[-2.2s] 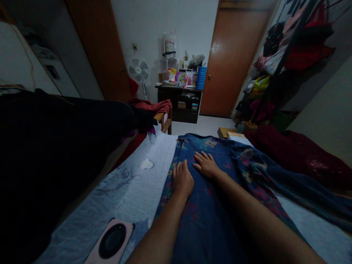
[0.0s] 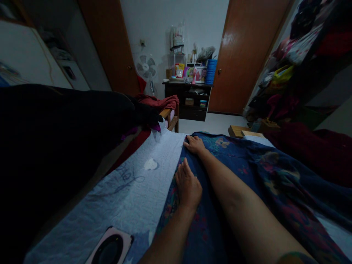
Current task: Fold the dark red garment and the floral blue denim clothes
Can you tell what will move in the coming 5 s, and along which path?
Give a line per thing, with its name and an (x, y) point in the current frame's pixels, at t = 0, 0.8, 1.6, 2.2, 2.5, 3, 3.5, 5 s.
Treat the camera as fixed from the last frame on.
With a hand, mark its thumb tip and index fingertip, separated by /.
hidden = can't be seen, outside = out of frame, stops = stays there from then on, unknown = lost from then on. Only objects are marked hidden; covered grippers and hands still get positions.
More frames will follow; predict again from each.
left hand: (192, 177)/(185, 160) (192, 177)/(186, 160) (201, 178)/(194, 166) (201, 178)/(194, 167) (201, 178)/(195, 167) (203, 180)/(202, 169) unknown
right hand: (183, 143)/(186, 138) (187, 140)/(190, 138) (201, 153)/(201, 148) (206, 150)/(210, 145) (210, 150)/(217, 144) (211, 151)/(220, 147) (215, 150)/(216, 144) (210, 146)/(207, 145)

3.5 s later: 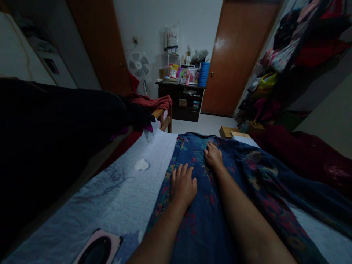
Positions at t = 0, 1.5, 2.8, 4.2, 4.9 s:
right hand: (205, 150)/(207, 145) (201, 146)/(198, 145) (176, 153)/(176, 144) (192, 184)/(193, 170) (193, 210)/(195, 189)

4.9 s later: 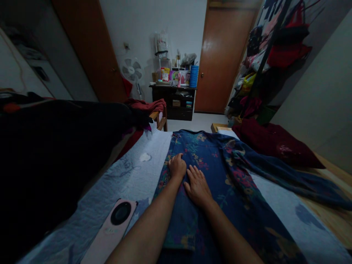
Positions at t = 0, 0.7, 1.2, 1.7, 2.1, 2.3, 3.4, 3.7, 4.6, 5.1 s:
left hand: (181, 160)/(183, 155) (180, 164)/(175, 156) (172, 188)/(177, 178) (174, 202)/(175, 188) (176, 221)/(176, 201) (179, 224)/(176, 203) (180, 247)/(179, 222) (182, 251)/(179, 222) (185, 256)/(179, 224) (186, 260)/(180, 224)
right hand: (185, 183)/(186, 170) (185, 183)/(187, 170) (186, 183)/(187, 172) (180, 224)/(182, 197) (181, 233)/(183, 206) (183, 239)/(184, 212) (188, 243)/(185, 216) (185, 258)/(186, 223) outside/(186, 229) outside/(192, 227)

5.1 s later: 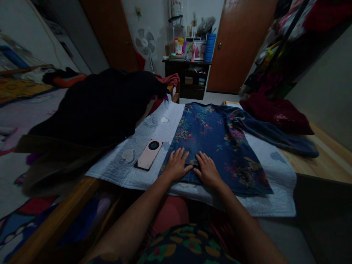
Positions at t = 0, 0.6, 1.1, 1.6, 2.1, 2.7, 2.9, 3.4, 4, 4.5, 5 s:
left hand: (192, 166)/(189, 153) (192, 166)/(192, 154) (193, 168)/(192, 154) (198, 162)/(198, 156) (203, 166)/(205, 157) (207, 164)/(211, 158) (212, 165)/(215, 158) (213, 167)/(215, 158) (213, 167)/(215, 158) (212, 167)/(215, 158) (212, 157)/(215, 151)

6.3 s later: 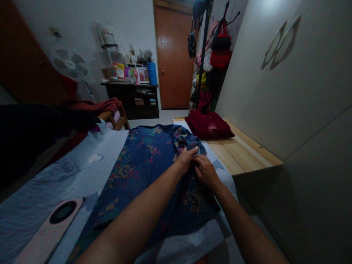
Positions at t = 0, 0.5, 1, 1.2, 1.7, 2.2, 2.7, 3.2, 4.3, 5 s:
floral blue denim shirt: (154, 169) (152, 167) (149, 171) (156, 178) (141, 178) (135, 179) (141, 175) (141, 169) (140, 175) (140, 175)
left hand: (197, 149)/(194, 147) (180, 145)/(177, 145) (178, 148)/(178, 147) (166, 138)/(170, 138) (114, 146)/(122, 144) (82, 153)/(86, 150) (132, 167)/(135, 159) (158, 171)/(164, 164) (168, 186)/(170, 175) (156, 202)/(162, 189)
right hand: (197, 165)/(191, 160) (204, 179)/(205, 177) (202, 191)/(198, 179) (197, 193)/(190, 178) (157, 209)/(151, 196) (148, 220)/(141, 218) (151, 227)/(145, 224) (150, 225)/(145, 223) (167, 218)/(168, 197) (167, 209)/(165, 207)

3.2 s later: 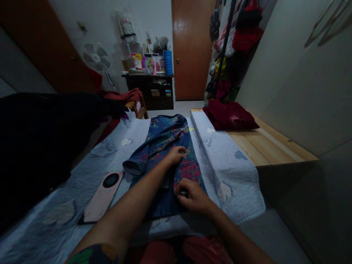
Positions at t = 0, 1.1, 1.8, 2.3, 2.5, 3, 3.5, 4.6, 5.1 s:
left hand: (181, 156)/(186, 150) (191, 170)/(192, 161) (182, 181)/(186, 172) (159, 155)/(161, 149) (147, 150)/(144, 142) (135, 142)/(138, 135) (150, 139)/(155, 130) (182, 117)/(178, 117) (182, 120)/(183, 116)
right hand: (181, 198)/(177, 195) (192, 196)/(192, 179) (193, 188)/(190, 186) (183, 161)/(183, 156) (183, 147)/(181, 143) (182, 141)/(182, 136) (184, 136)/(179, 134) (186, 135)/(183, 129) (185, 135)/(183, 129)

